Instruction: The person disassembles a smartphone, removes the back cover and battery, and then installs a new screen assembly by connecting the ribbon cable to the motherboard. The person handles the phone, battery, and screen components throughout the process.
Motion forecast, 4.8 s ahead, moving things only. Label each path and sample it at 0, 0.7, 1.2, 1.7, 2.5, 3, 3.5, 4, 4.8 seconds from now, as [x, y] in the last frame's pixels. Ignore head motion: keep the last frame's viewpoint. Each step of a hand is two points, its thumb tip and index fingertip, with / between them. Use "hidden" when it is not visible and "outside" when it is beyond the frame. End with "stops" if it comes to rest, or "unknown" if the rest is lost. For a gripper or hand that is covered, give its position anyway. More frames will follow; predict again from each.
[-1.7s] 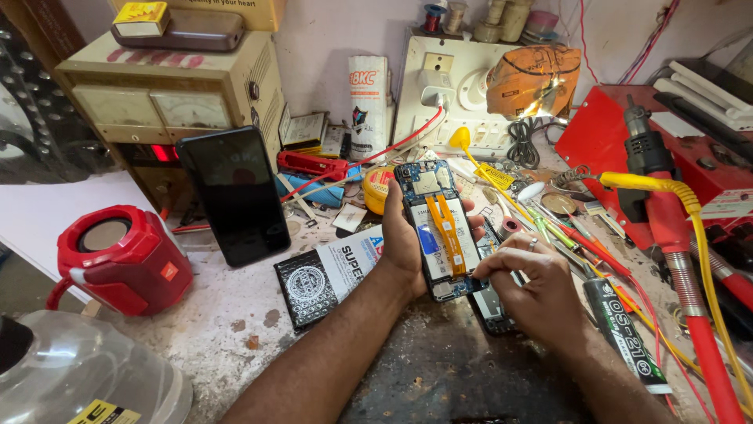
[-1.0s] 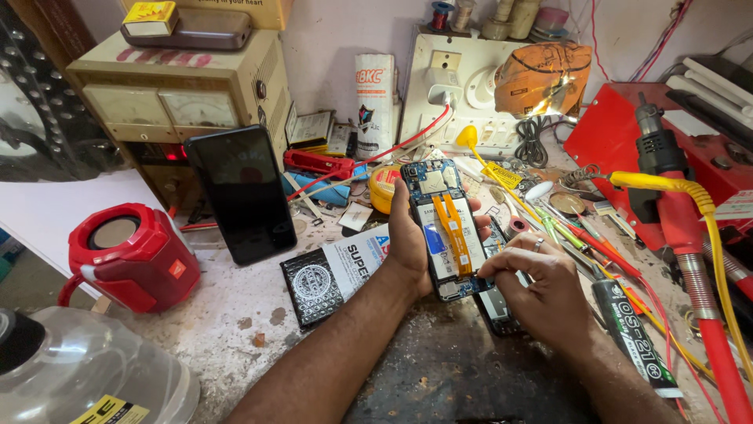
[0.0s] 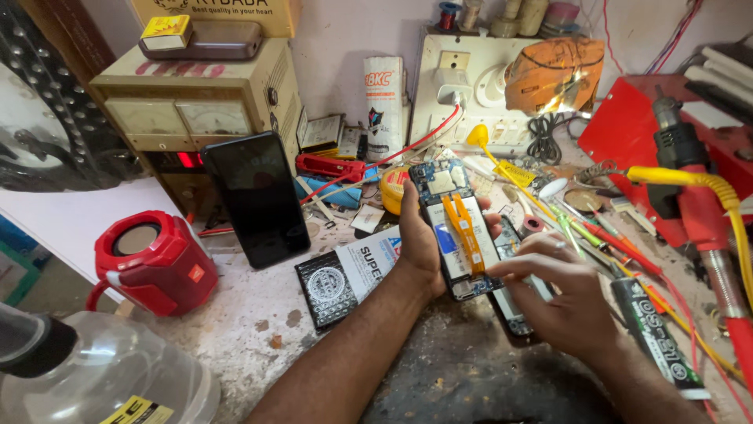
opened smartphone with new screen: [456, 230] [466, 236] [470, 244] [471, 243] [468, 243] [471, 244] [473, 241] [428, 213] [448, 201]
left hand: [401, 179]/[480, 193] [417, 186]/[486, 191] [436, 188]/[499, 199] [428, 188]/[505, 207] [427, 187]/[496, 199] [425, 187]/[492, 199] [425, 186]/[502, 198] [370, 168]/[450, 175] [440, 169]/[422, 169]
right hand: [513, 283]/[502, 272] [500, 217]/[481, 203] [485, 234]/[481, 211] [488, 233]/[470, 207] [505, 234]/[479, 209] [490, 221]/[489, 209] [482, 215]/[491, 210] [472, 259]/[474, 247] [466, 266]/[467, 216]

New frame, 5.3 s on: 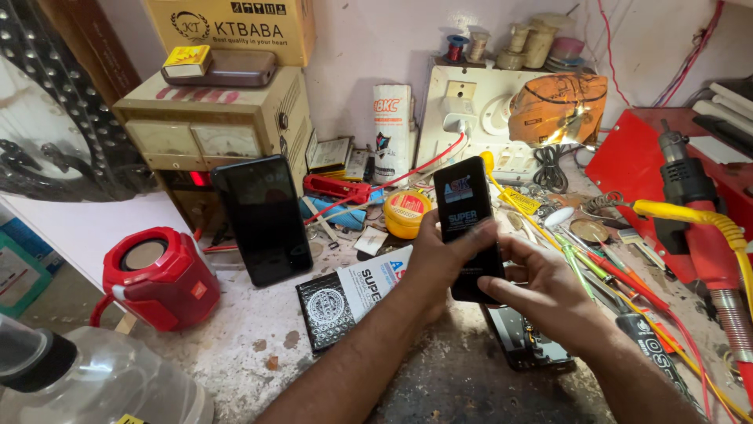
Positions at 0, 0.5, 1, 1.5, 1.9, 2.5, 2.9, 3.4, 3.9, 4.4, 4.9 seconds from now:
opened smartphone with new screen: [471, 230] [459, 263] [471, 278] stops
left hand: [490, 224]/[470, 214] [467, 204]/[452, 210] [489, 216]/[474, 225] stops
right hand: [482, 284]/[474, 247] [492, 262]/[478, 253] [504, 261]/[496, 269] [509, 261]/[501, 268] [507, 262]/[503, 271] [507, 262]/[505, 272] [509, 262]/[507, 270] [507, 261]/[506, 269] [501, 261]/[503, 271] [502, 260]/[505, 271] [505, 261]/[510, 271]

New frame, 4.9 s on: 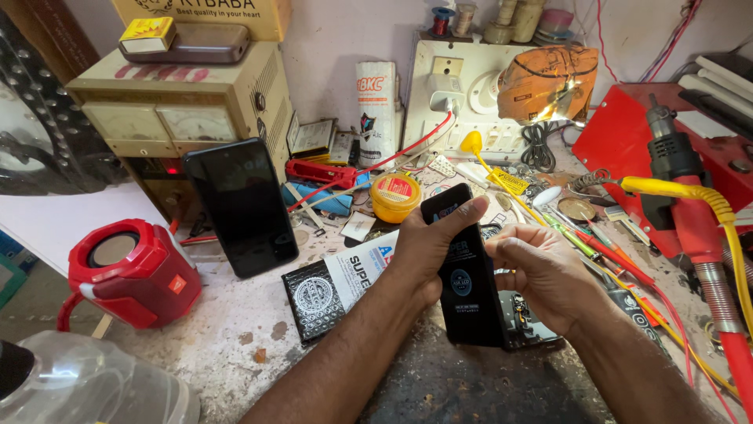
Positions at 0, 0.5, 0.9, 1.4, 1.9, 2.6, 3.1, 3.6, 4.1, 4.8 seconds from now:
opened smartphone with new screen: [462, 264] [463, 263] [464, 264] [464, 263] [464, 264] [464, 264] [461, 265] [471, 254] [475, 244] [463, 271]
left hand: [480, 201]/[466, 208] [479, 200]/[465, 207] [481, 201]/[468, 209] [482, 200]/[469, 207] [483, 199]/[471, 206] [481, 200]/[469, 207] [478, 201]/[466, 208] [447, 182]/[460, 193] [476, 198]/[453, 190] [432, 194]/[483, 208]
right hand: [493, 242]/[498, 252] [493, 242]/[498, 252] [493, 243]/[499, 252] [493, 242]/[498, 252] [493, 242]/[498, 252] [492, 242]/[499, 251] [493, 244]/[490, 252] [496, 234]/[483, 224] [506, 228]/[496, 209] [494, 232]/[486, 210]

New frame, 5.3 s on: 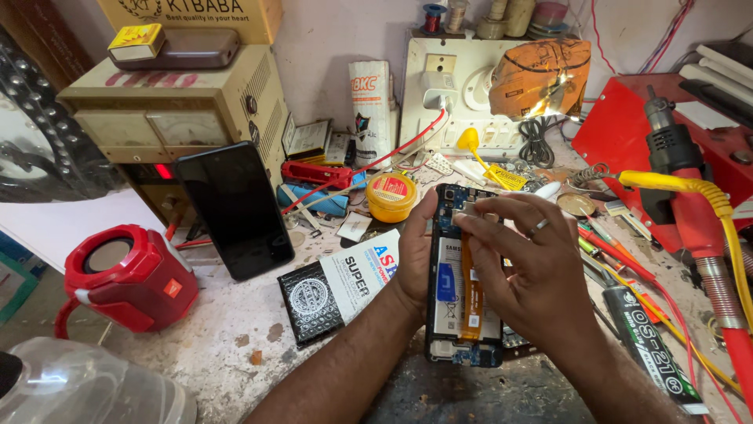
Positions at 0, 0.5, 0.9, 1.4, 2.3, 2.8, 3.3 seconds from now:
opened smartphone with new screen: [464, 276] [461, 269] [488, 267] [470, 259] [478, 229] [470, 231] [459, 225]
left hand: [427, 191]/[483, 206] [430, 189]/[489, 208] [459, 188]/[471, 207] [488, 212]/[467, 195] [425, 189]/[515, 218] [415, 193]/[506, 217] [403, 192]/[505, 216]
right hand: [477, 247]/[464, 219] [463, 256]/[461, 221] [478, 246]/[487, 224] [491, 241]/[484, 226] [511, 208]/[500, 199] [511, 215]/[496, 201] [513, 216]/[500, 200]

